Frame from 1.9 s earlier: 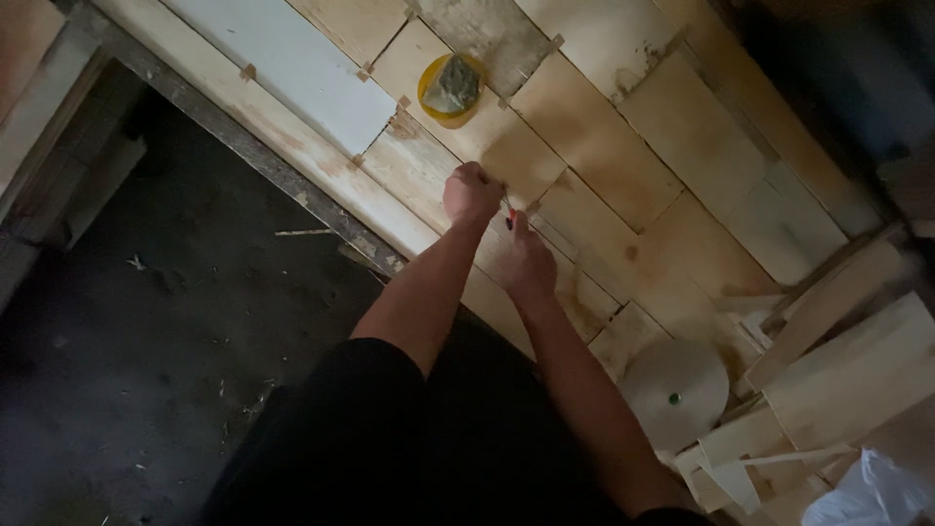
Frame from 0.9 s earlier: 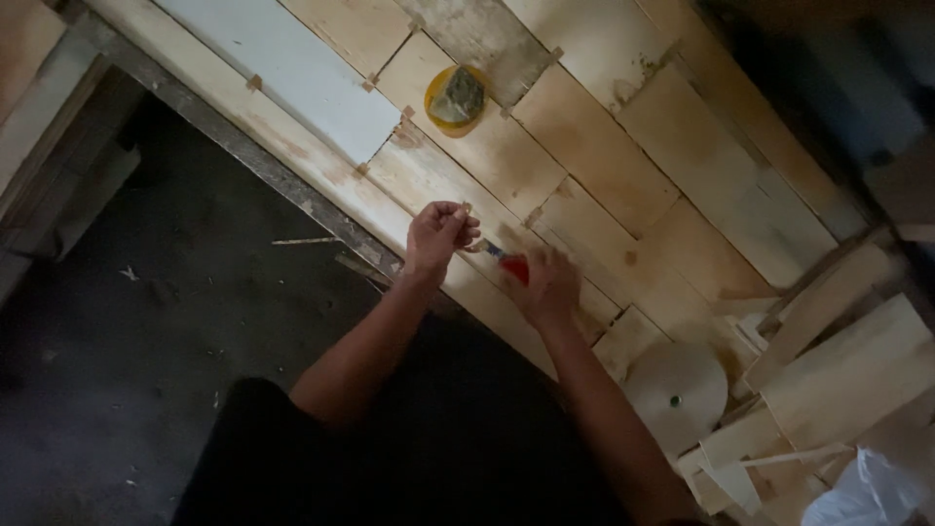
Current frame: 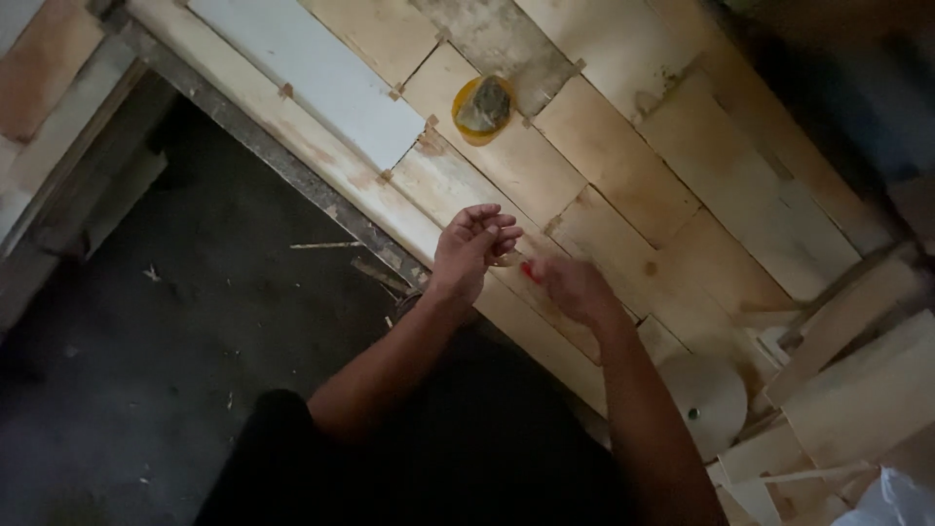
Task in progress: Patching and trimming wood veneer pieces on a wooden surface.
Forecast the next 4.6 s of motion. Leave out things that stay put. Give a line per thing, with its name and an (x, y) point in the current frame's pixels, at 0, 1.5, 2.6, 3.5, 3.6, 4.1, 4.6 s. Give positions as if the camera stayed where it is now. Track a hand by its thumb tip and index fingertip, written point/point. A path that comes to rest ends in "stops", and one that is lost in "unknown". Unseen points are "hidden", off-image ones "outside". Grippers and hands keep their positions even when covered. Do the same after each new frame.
red utility knife: (529, 272) hidden (531, 292) stops
strip of brown paper tape: (494, 234) (538, 249) (502, 209) (496, 181) (503, 165) (473, 134) (508, 155)
left hand: (494, 223)/(496, 211) (534, 254)/(532, 240) (509, 215)/(496, 203) (458, 144)/(420, 107) (423, 119)/(397, 102) (486, 145)/(446, 129) (482, 139)/(447, 126)
right hand: (534, 268)/(539, 277) (527, 284)/(525, 276) (535, 209)/(517, 206) (517, 191)/(513, 200) (512, 164)/(509, 173) (486, 144)/(497, 160) (511, 173)/(517, 178)

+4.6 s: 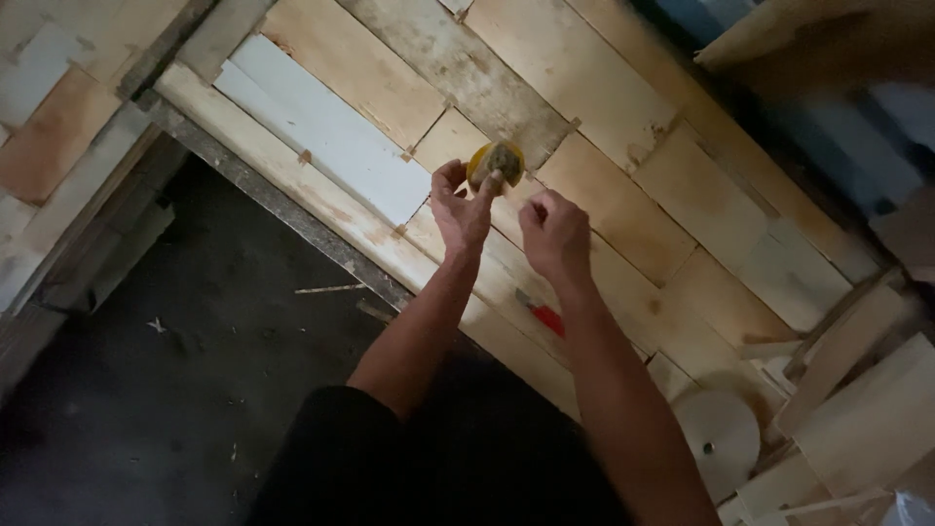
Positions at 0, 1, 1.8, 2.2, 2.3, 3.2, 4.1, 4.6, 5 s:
strip of brown paper tape: (520, 187) (526, 169) (520, 168) (509, 193) (509, 191) (494, 144) (465, 208) (507, 138) (493, 150)
left hand: (494, 174)/(460, 162) (497, 166)/(461, 162) (494, 168)/(459, 156) (490, 198)/(484, 185) (486, 196)/(482, 190) (473, 184)/(454, 180) (451, 230)/(428, 227) (488, 163)/(466, 149) (468, 186)/(447, 182)
right hand: (525, 204)/(530, 208) (542, 190)/(544, 197) (534, 202)/(542, 205) (521, 189)/(535, 186) (518, 188)/(534, 184) (511, 150)/(562, 136) (478, 171)/(508, 155) (515, 168)/(515, 168) (495, 169)/(512, 161)

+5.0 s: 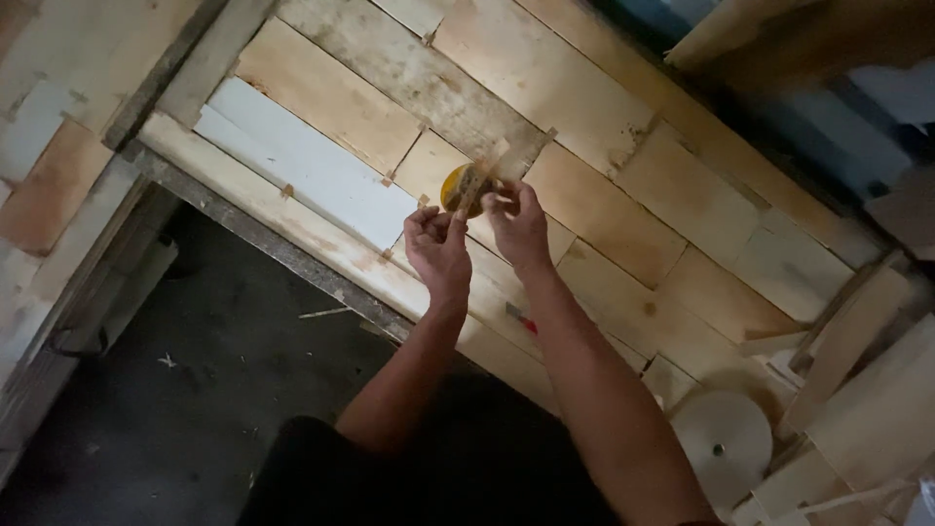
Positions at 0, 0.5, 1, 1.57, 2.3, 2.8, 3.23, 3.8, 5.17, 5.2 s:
strip of brown paper tape: (481, 177) (476, 192) (437, 269) (508, 283) (545, 350) (564, 357) (601, 279) (620, 189) (609, 188) (609, 188)
left hand: (459, 213)/(438, 210) (456, 223)/(434, 224) (433, 281)/(405, 270) (483, 304)/(458, 283) (514, 359)/(495, 325) (564, 374)/(567, 339) (595, 280)/(583, 289) (611, 197)/(608, 209) (600, 196)/(600, 209) (600, 196)/(600, 209)
right hand: (485, 194)/(502, 184) (463, 196)/(499, 182) (498, 185)/(523, 173) (555, 260)/(541, 256) (594, 344)/(607, 340) (585, 360)/(604, 352) (613, 275)/(634, 266) (620, 179)/(641, 160) (618, 180)/(630, 164) (617, 181)/(630, 164)

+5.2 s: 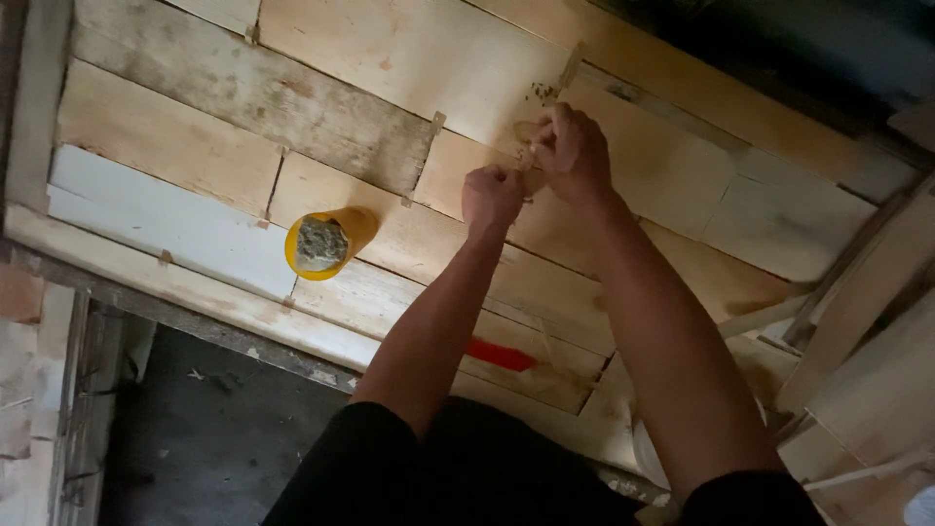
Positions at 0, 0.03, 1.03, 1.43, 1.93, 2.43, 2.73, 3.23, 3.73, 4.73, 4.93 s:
red utility knife: (492, 352) (492, 352) (492, 352) (492, 352) (492, 352) (492, 352) (492, 352) (492, 352) (492, 352) (600, 235) (577, 201)
left hand: (517, 170)/(523, 184) (518, 170)/(523, 185) (524, 168)/(517, 184) (525, 168)/(519, 181) (520, 166)/(519, 184) (529, 164)/(510, 197) (530, 166)/(506, 195) (526, 184)/(512, 201) stops
right hand: (535, 145)/(546, 120) (535, 146)/(546, 120) (536, 150)/(543, 122) (534, 149)/(568, 108) (546, 138)/(567, 112) (532, 157)/(561, 118) (536, 173)/(560, 113) (546, 176)/(558, 124) (474, 373)/(491, 338) (603, 256)/(607, 233) (592, 226)/(593, 199)

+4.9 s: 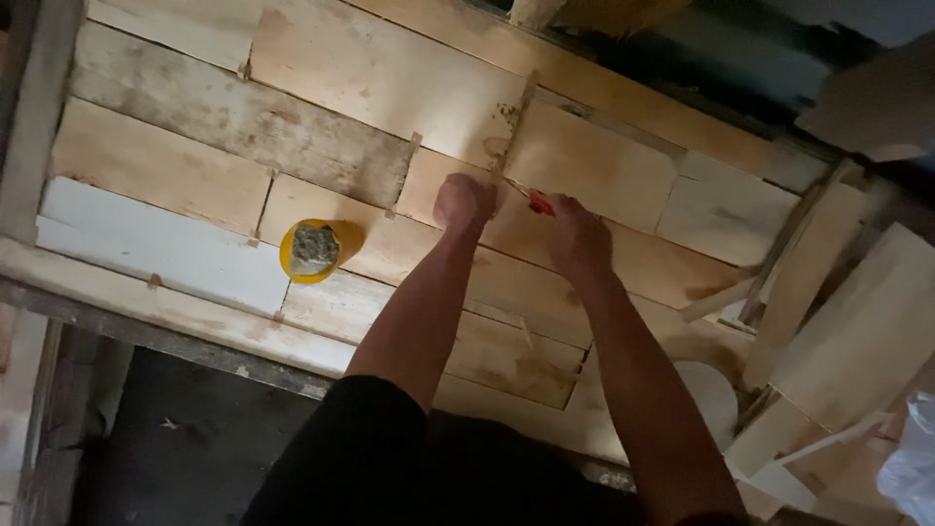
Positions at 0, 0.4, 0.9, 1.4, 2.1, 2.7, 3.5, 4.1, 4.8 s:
red utility knife: (541, 203) (524, 195) (520, 192) (519, 193) (549, 209) (546, 231) (475, 402) (488, 408) (488, 408)
strip of brown paper tape: (497, 174) (497, 179) (497, 179) (496, 179) (486, 202) (473, 196) (393, 338) (393, 392) (405, 411)
left hand: (492, 185)/(488, 206) (491, 184)/(488, 204) (490, 187)/(487, 205) (489, 186)/(488, 202) (493, 190)/(486, 205) (478, 172)/(480, 186) (392, 344)/(394, 339) (395, 399)/(395, 390) (409, 421)/(408, 415)
right hand: (555, 223)/(554, 200) (538, 207)/(534, 196) (542, 209)/(535, 190) (542, 208)/(533, 191) (555, 226)/(546, 193) (555, 244)/(553, 222) (494, 403)/(488, 391) (506, 385)/(512, 366) (560, 279)/(579, 246)

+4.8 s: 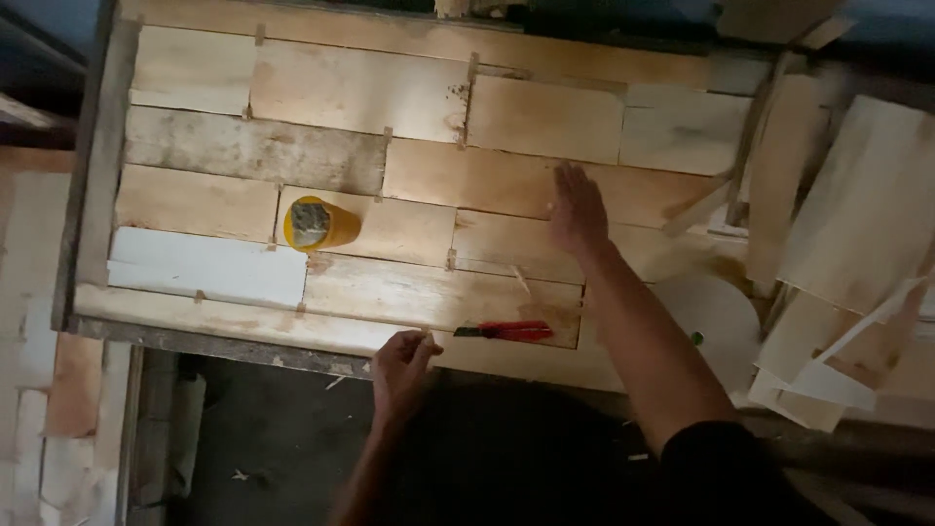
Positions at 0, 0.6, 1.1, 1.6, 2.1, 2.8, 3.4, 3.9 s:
strip of brown paper tape: (427, 333) (422, 329) (422, 328) (419, 329) (418, 328) (414, 315) (409, 313) (406, 301)
left hand: (430, 339)/(431, 340) (426, 334)/(428, 333) (427, 338)/(426, 336) (425, 337)/(424, 332) (421, 335)/(419, 332) (419, 323)/(418, 319) (414, 322)/(414, 320) (415, 315)/(412, 309)
right hand: (554, 202)/(561, 165) (547, 201)/(557, 163) (543, 201)/(557, 157) (560, 223)/(554, 151) (563, 151)/(559, 147) (562, 155)/(554, 99) (569, 149)/(563, 119) (536, 285)/(541, 259)

